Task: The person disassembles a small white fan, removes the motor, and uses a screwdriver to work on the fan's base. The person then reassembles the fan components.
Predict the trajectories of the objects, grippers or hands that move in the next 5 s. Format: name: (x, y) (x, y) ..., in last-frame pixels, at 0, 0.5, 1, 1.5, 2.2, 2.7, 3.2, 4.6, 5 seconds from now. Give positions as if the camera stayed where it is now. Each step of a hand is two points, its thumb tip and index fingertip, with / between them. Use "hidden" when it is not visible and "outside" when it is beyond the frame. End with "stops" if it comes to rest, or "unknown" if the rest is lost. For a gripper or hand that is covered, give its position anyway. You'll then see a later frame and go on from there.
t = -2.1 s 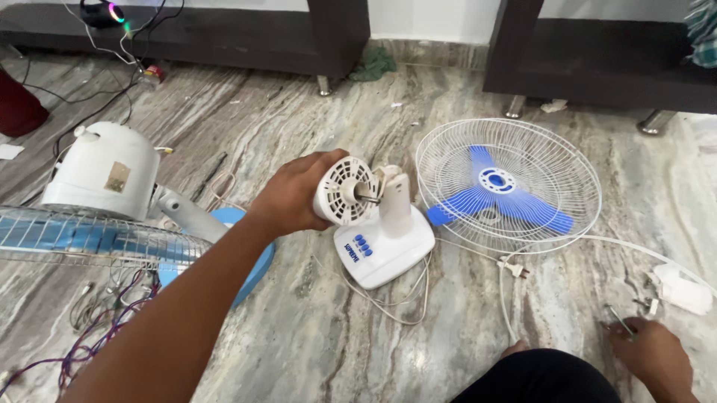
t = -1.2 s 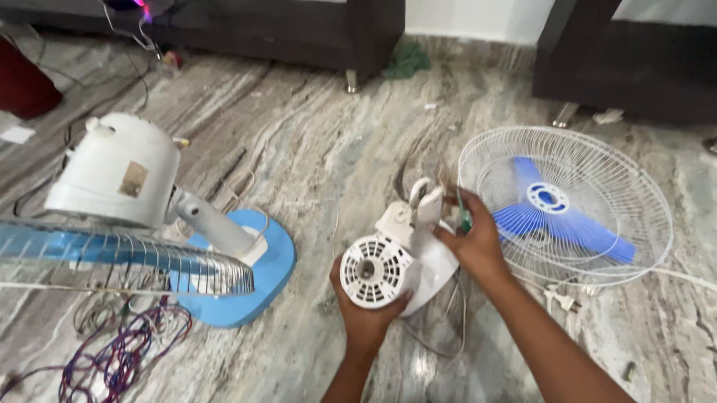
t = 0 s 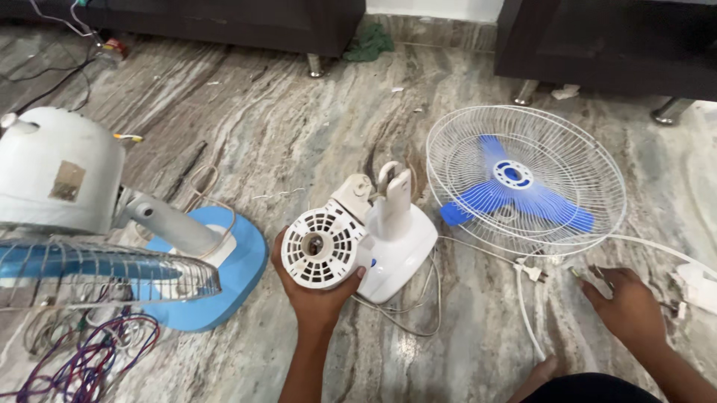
white fan motor head: (323, 246) (321, 239) (316, 271) (315, 206) (358, 159) (320, 154) (313, 158) (311, 164) (317, 145)
small green screwdriver: (603, 278) (606, 286) (555, 222) (450, 218) (454, 205) (462, 199) (458, 195) (454, 204) (456, 201)
left hand: (360, 270)/(286, 230) (358, 268)/(285, 224) (341, 308)/(271, 243) (299, 267)/(307, 139) (291, 181)/(402, 118) (298, 190)/(373, 112) (356, 182)/(308, 136) (298, 195)/(368, 120) (299, 172)/(388, 109)
right hand: (580, 283)/(595, 274) (574, 272)/(581, 269) (527, 223)/(526, 216) (430, 235)/(424, 220) (431, 213)/(423, 200) (436, 207)/(429, 195) (438, 208)/(428, 193) (435, 215)/(425, 203) (436, 214)/(425, 203)

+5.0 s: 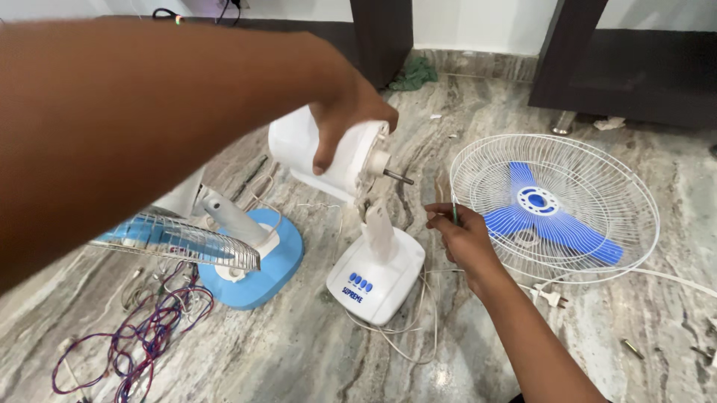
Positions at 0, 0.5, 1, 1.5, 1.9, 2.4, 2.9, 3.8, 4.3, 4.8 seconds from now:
white fan motor head: (330, 153) (360, 163) (352, 173) (322, 175) (326, 172) (329, 164) (332, 181) (350, 247) (349, 264) (336, 319)
white fan base with blue buttons: (376, 270) (376, 270) (376, 270) (376, 270) (376, 270) (376, 270) (376, 270) (376, 270) (376, 270) (391, 301)
small green screwdriver: (455, 210) (457, 211) (452, 209) (452, 210) (451, 212) (443, 218) (436, 224) (438, 224) (437, 222) (412, 250)
left hand: (312, 171)/(392, 129) (338, 139)/(416, 194) (301, 173)/(392, 153) (335, 196)/(340, 148) (305, 192)/(379, 146) (308, 181)/(378, 147) (311, 200)/(381, 154) (350, 273)/(338, 219) (366, 288)/(322, 245) (347, 344)/(313, 287)
right hand: (435, 220)/(429, 211) (436, 219)/(429, 210) (434, 219)/(426, 211) (430, 220)/(424, 212) (432, 221)/(425, 214) (424, 228)/(417, 222) (418, 231)/(414, 225) (411, 230)/(414, 213) (410, 229)/(412, 212) (397, 265)/(379, 221)

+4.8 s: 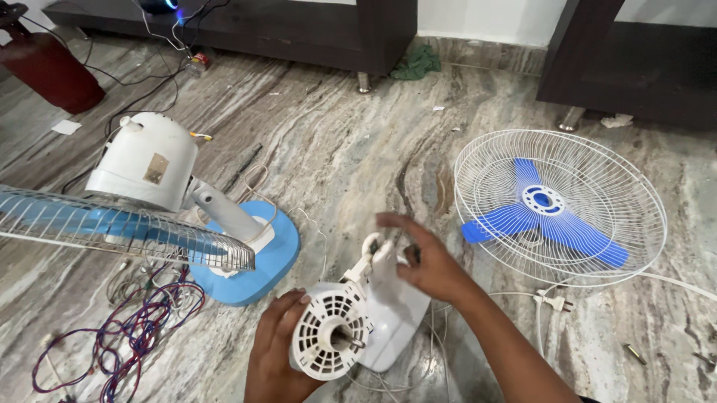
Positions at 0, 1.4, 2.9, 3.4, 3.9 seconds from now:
white fan motor head: (330, 331) (323, 275) (353, 230) (386, 219) (373, 153)
white fan base with blue buttons: (390, 313) (399, 307) (425, 291) (417, 295) (416, 279)
small green screwdriver: (412, 255) (429, 249) hidden hidden hidden
left hand: (342, 357)/(306, 299) (353, 315)/(288, 246) (370, 302)/(383, 165) (368, 275)/(438, 169) (355, 205)/(393, 96)
right hand: (395, 271)/(378, 224) (399, 272)/(396, 231) (424, 258)/(419, 213) (412, 261)/(411, 224) (403, 234)/(426, 193)

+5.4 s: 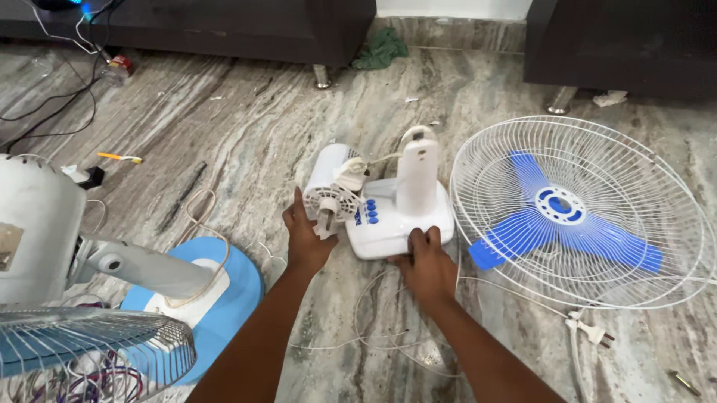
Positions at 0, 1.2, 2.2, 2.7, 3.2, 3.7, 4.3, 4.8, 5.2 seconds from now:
white fan motor head: (334, 186) (338, 132) stops
white fan base with blue buttons: (403, 213) (379, 234) stops
light blue table fan: (101, 308) (2, 282) (158, 324) (232, 356) (259, 397) outside (263, 341) (250, 304) (241, 253)
small green screwdriver: hidden (431, 377) (427, 362) (443, 370) (495, 357) (457, 370) (438, 375) (427, 377) outside
left hand: (336, 237)/(294, 188) outside unknown
right hand: (391, 256)/(411, 244) (405, 399)/(407, 352) (401, 378)/(406, 341) (411, 371)/(412, 349) (452, 363)/(468, 327) (432, 372)/(440, 335) (415, 384)/(420, 353) (405, 378)/(411, 372) outside

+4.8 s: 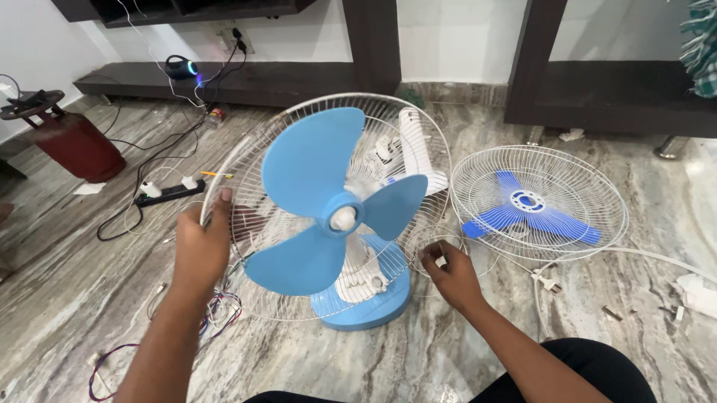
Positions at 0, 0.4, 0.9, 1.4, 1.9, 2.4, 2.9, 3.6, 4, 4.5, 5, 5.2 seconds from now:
light blue table fan: (341, 222) (331, 202) (327, 206) (328, 199) (337, 208) (335, 236) (272, 259) (213, 252) (237, 231) stops
small green screwdriver: (432, 256) (398, 303) (368, 288) (408, 268) (443, 251) hidden hidden hidden (469, 224) (483, 234) (442, 266) (447, 268)
left hand: (228, 190)/(232, 227) (211, 172)/(221, 193) (204, 204)/(207, 227) (215, 219)/(218, 237) (243, 239)/(249, 248) (233, 275)/(228, 273) (167, 315)/(150, 311) (147, 347)/(141, 342) (282, 317)/(276, 309) (377, 315)/(381, 303) unknown
right hand: (421, 255)/(424, 257) (388, 302)/(401, 301) (372, 316)/(369, 302) (398, 289)/(397, 285) (438, 261)/(439, 254) (383, 300)/(401, 289) (325, 299)/(334, 295) (304, 302)/(310, 283) (459, 235)/(463, 210) (475, 244)/(472, 226) (437, 276)/(435, 270) (439, 271)/(439, 267)

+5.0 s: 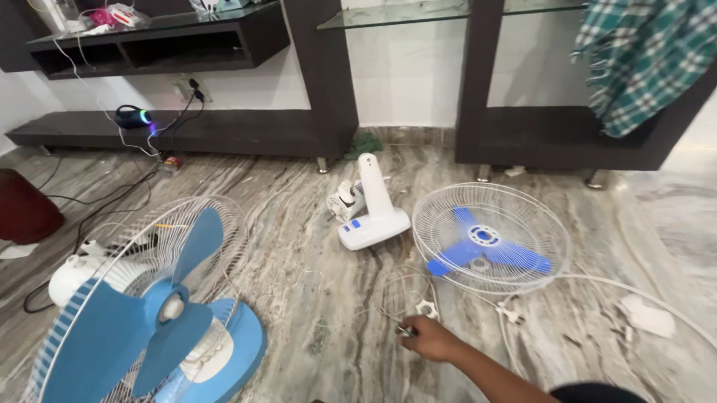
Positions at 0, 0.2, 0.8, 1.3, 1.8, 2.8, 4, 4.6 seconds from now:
white fan motor head: (346, 199) (346, 199) (346, 199) (346, 199) (346, 199) (338, 217) (354, 249) (354, 249)
white fan base with blue buttons: (375, 221) (375, 221) (375, 221) (381, 220) (379, 219) (374, 253) (392, 265) (393, 268)
small green screwdriver: (406, 330) (411, 331) (405, 302) (403, 311) (396, 322) hidden (623, 334) hidden
white plastic lock nut: (426, 309) (426, 309) (426, 309) (426, 309) (426, 309) (426, 309) (601, 347) (572, 309)
right hand: (401, 343)/(399, 335) (403, 336)/(403, 330) (394, 307)/(397, 304) (395, 315)/(396, 312) (391, 327)/(393, 323) (420, 317)/(425, 311) (608, 346)/(620, 348) (471, 280)/(466, 278)

